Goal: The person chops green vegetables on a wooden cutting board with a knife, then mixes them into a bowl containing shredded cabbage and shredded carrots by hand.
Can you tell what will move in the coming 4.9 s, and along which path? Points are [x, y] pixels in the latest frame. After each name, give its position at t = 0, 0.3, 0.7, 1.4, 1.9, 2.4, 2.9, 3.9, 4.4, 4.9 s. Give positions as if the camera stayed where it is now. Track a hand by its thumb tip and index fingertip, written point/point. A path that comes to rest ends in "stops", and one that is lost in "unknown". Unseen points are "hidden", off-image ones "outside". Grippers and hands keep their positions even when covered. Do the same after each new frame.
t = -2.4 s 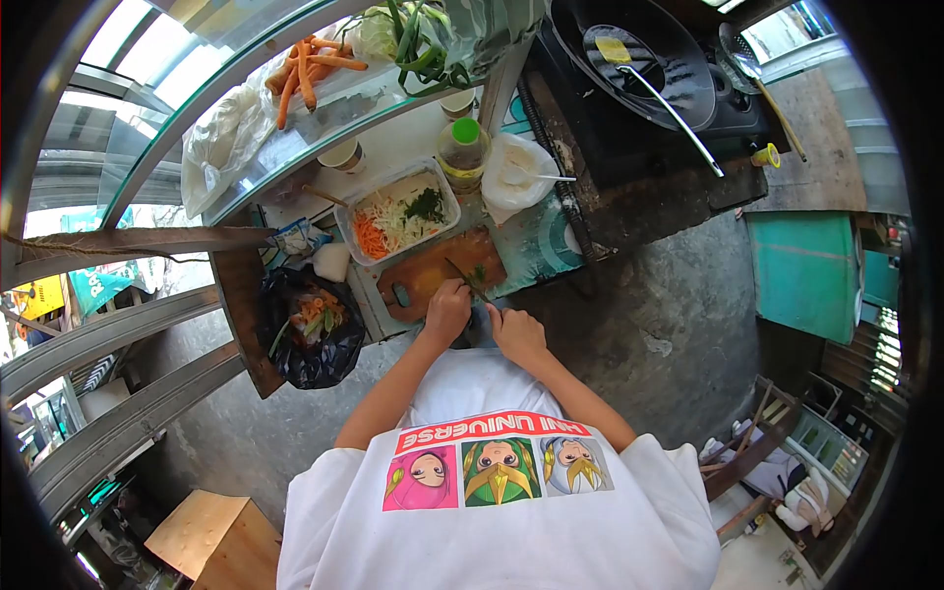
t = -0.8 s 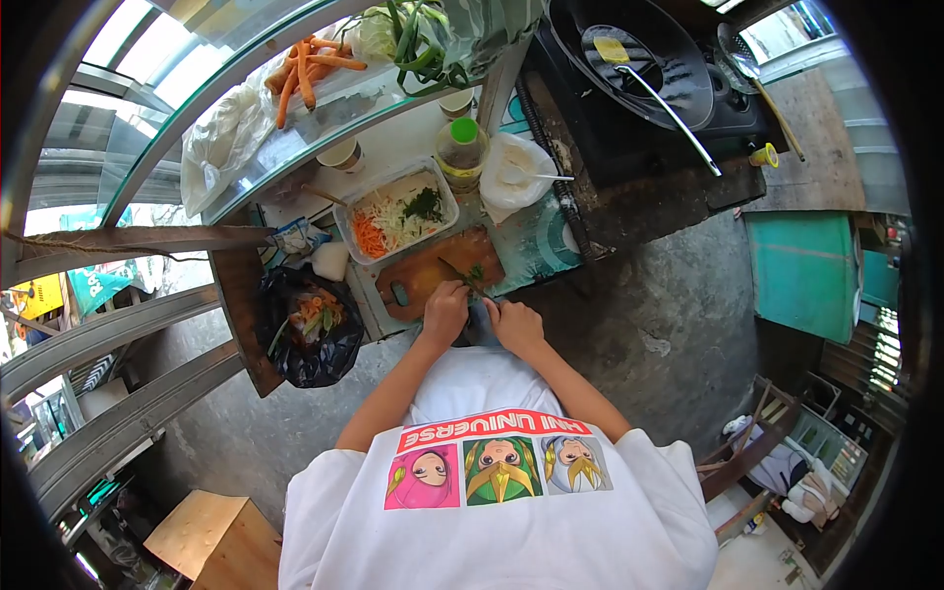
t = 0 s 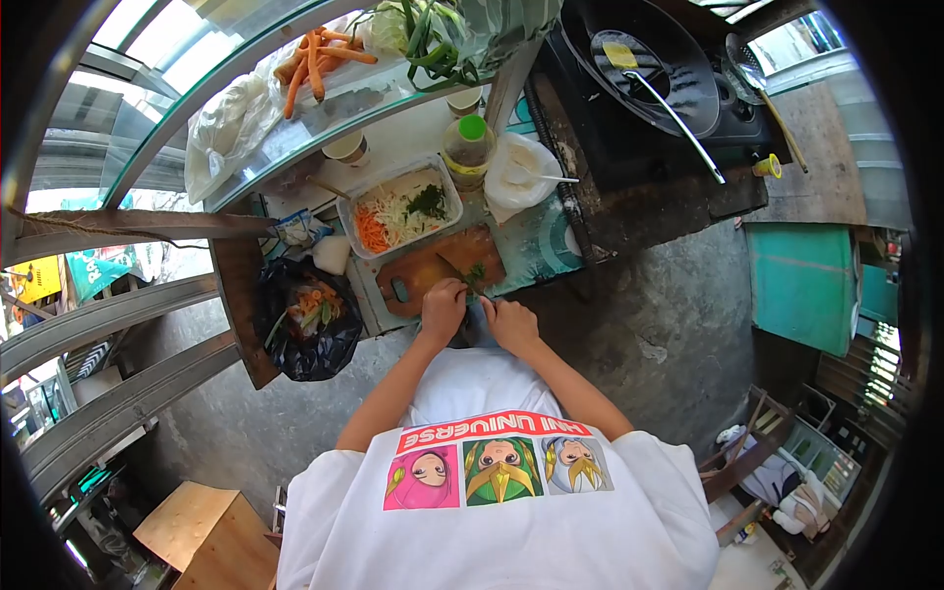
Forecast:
kitchen knife with brown handle: [470, 286] [470, 285] [479, 264] [470, 283] [469, 284] [467, 282] [471, 286] [476, 275] [469, 284] [469, 287]
right hand: [484, 301]/[499, 318] [480, 300]/[497, 317] [490, 277]/[503, 297] [483, 299]/[498, 316] [482, 296]/[499, 312] [480, 288]/[495, 306] [481, 299]/[499, 315] [489, 290]/[503, 311] [481, 296]/[501, 312] [480, 301]/[500, 321]

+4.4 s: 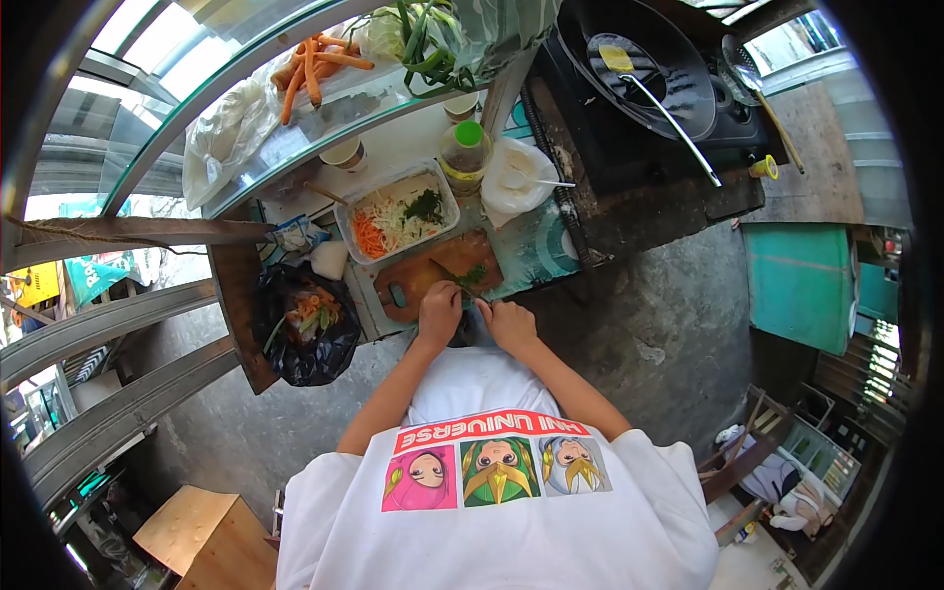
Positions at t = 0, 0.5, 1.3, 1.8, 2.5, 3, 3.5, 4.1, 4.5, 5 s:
left hand: [457, 291]/[458, 287] [455, 295]/[454, 290] [452, 294]/[450, 289] [452, 294]/[449, 291] [452, 297]/[450, 294] [447, 299]/[446, 296] [447, 302]/[445, 298] [449, 317]/[443, 300] [454, 318]/[448, 295] [444, 313]/[437, 291]
right hand: [478, 301]/[498, 317] [478, 306]/[498, 325] [471, 302]/[490, 321] [469, 299]/[487, 317] [466, 300]/[484, 317] [462, 306]/[479, 321] [457, 302]/[473, 319] [473, 307]/[495, 310] stops

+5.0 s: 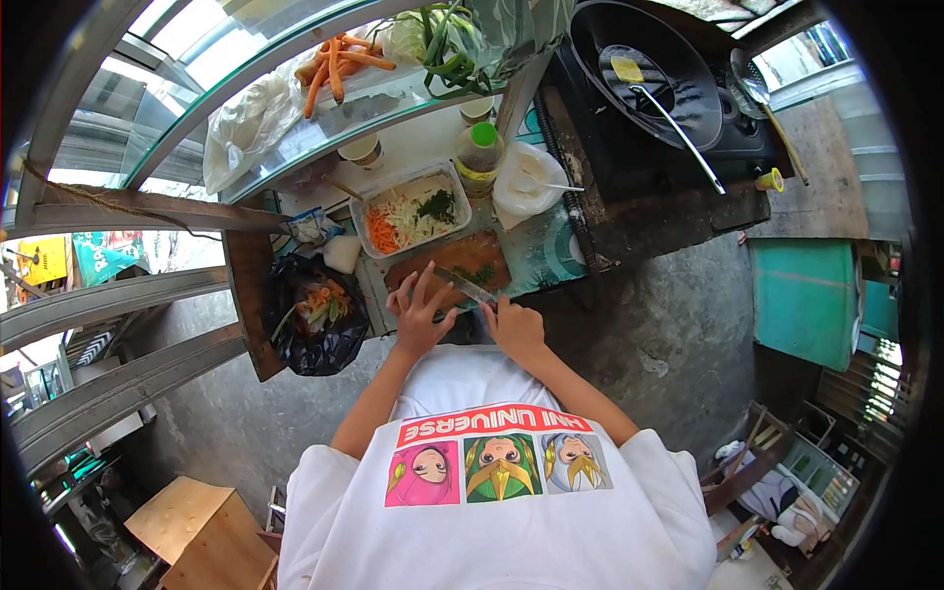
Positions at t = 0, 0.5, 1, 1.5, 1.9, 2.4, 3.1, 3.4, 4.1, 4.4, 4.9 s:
kitchen knife with brown handle: [476, 292] [470, 287] [469, 285] [492, 273] [511, 237] [511, 230] [500, 251] stops
bunch of green herbs: [476, 274] [476, 274] [476, 274] [476, 274] [476, 274] [470, 274] [461, 273] [474, 274] [469, 277] [455, 254] [432, 209]
left hand: [452, 309]/[447, 287] [451, 305]/[443, 280] [465, 305]/[463, 275] [459, 279]/[450, 257] [429, 283]/[424, 281] [465, 285]/[447, 263] [429, 285]/[425, 277] [457, 282]/[449, 265] [462, 266]/[459, 266] [448, 245]/[445, 245] [418, 207]/[410, 210]
right hand: [484, 307]/[503, 311] [485, 305]/[506, 310] [483, 304]/[503, 307] [512, 301]/[529, 307] [529, 262]/[542, 271] [530, 251]/[536, 240] [478, 285]/[471, 269] [503, 281]/[502, 262] [472, 283]/[470, 266] [461, 257]/[459, 239] [466, 233]/[462, 224]

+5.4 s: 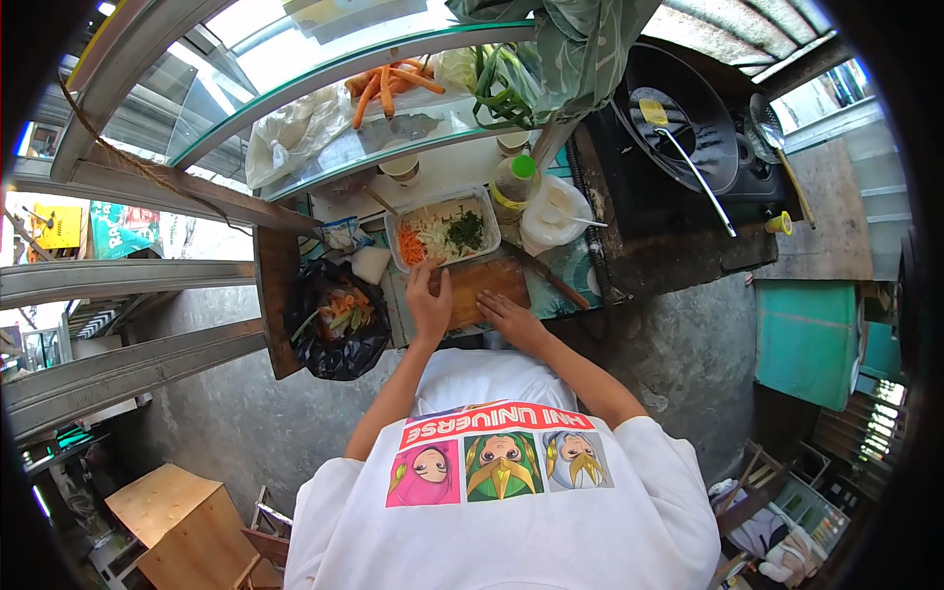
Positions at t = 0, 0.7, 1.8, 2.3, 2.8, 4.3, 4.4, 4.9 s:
rectangular plastic container of shredded vegetables: [443, 230] [443, 230] [443, 230] [437, 233] [465, 297] [474, 288] stops
spoon with brownish handle: [385, 204] [385, 204] [385, 204] [385, 204] [385, 204] [509, 262] [509, 258] [496, 282]
left hand: [446, 271]/[444, 261] [478, 302]/[475, 290] [392, 243]/[377, 239] [391, 245]/[395, 262] [414, 298]/[409, 314] [416, 270]/[431, 261] stops
right hand: [493, 324]/[482, 300] [484, 254]/[479, 248] [488, 275]/[488, 268] [477, 241]/[470, 230] [491, 264]/[490, 246] [515, 281]/[515, 282] [517, 281]/[517, 283] [495, 293]/[497, 288]

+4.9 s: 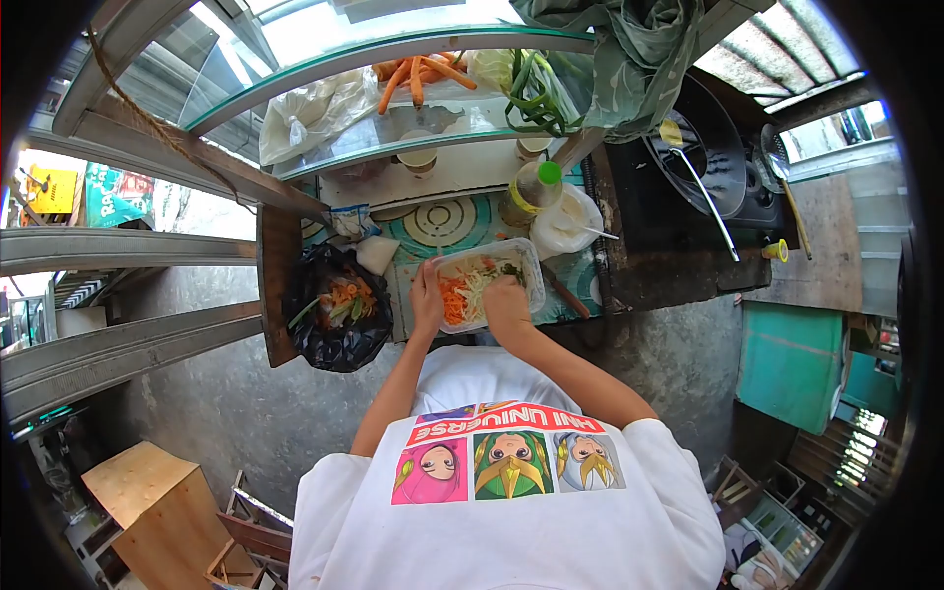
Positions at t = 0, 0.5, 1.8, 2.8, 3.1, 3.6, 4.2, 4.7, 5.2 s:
spoon with brownish handle: [501, 283] [485, 306] [463, 306] [493, 286] [503, 280] [502, 275] [502, 269] [516, 272] [531, 274]
right hand: [503, 295]/[506, 290] [512, 308]/[511, 303] [482, 315]/[480, 312] [485, 320]/[485, 319] [515, 287]/[518, 285] [492, 285]/[491, 279] [530, 280]/[529, 280] [491, 309]/[489, 303] [540, 281]/[542, 282]

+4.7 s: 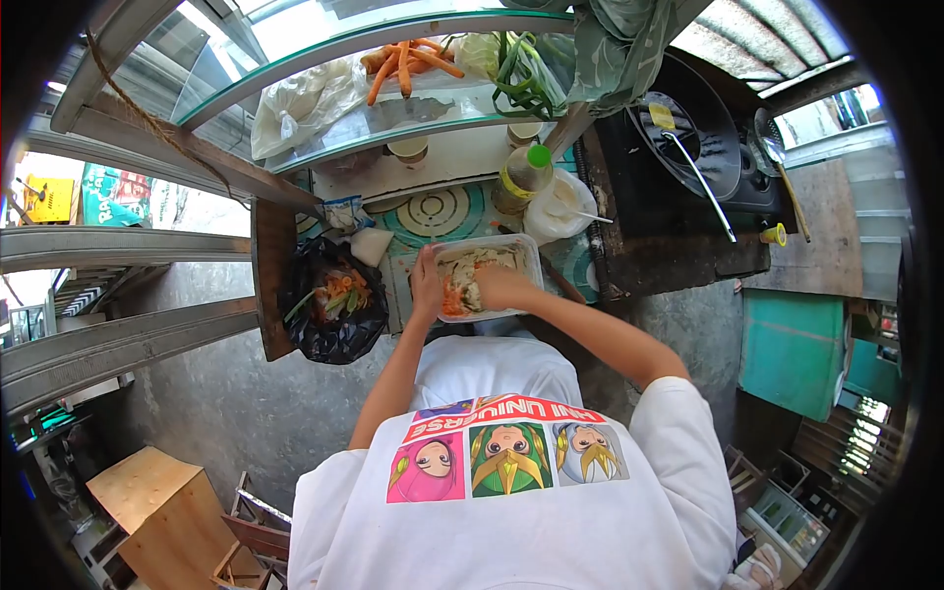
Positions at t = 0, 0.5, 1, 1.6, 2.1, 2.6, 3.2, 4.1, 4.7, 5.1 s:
spoon with brownish handle: [511, 259] [526, 261] [519, 259] [511, 256] hidden hidden hidden [509, 253] [526, 271] [517, 272]
right hand: [486, 297]/[484, 291] [535, 266]/[537, 267] [522, 285]/[523, 286] [530, 265]/[528, 264] [486, 307]/[487, 305] [526, 265]/[526, 266] [492, 296]/[495, 291] [522, 264]/[524, 266] [543, 285]/[545, 282] [525, 280]/[530, 277]

